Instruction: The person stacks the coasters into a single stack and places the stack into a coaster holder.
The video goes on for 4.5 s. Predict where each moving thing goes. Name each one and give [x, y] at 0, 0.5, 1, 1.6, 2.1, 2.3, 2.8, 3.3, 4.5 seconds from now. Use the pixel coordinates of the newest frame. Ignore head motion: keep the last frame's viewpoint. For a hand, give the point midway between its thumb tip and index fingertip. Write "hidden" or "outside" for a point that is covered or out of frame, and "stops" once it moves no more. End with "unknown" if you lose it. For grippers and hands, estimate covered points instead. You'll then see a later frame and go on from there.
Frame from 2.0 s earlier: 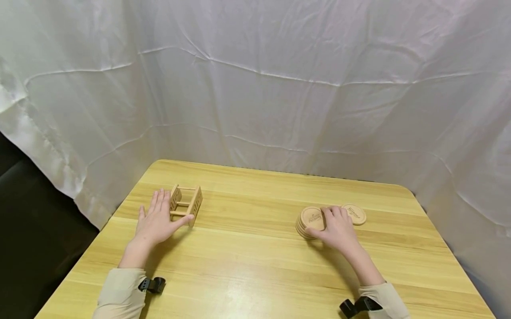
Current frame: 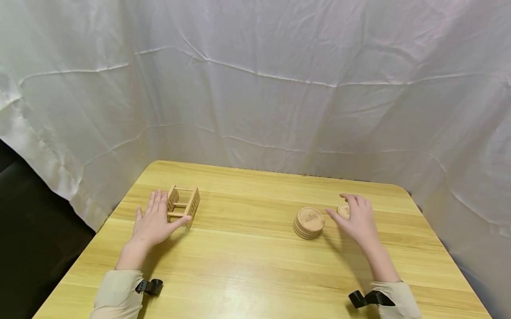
round wooden coaster: [348, 214] [348, 214] [350, 214] [349, 214] [350, 214] [350, 213] [349, 214] [348, 208] [321, 206]
right hand: [336, 202] [352, 202] [355, 208] [352, 212] [353, 213] [352, 213] [352, 213] [351, 208] [324, 207]

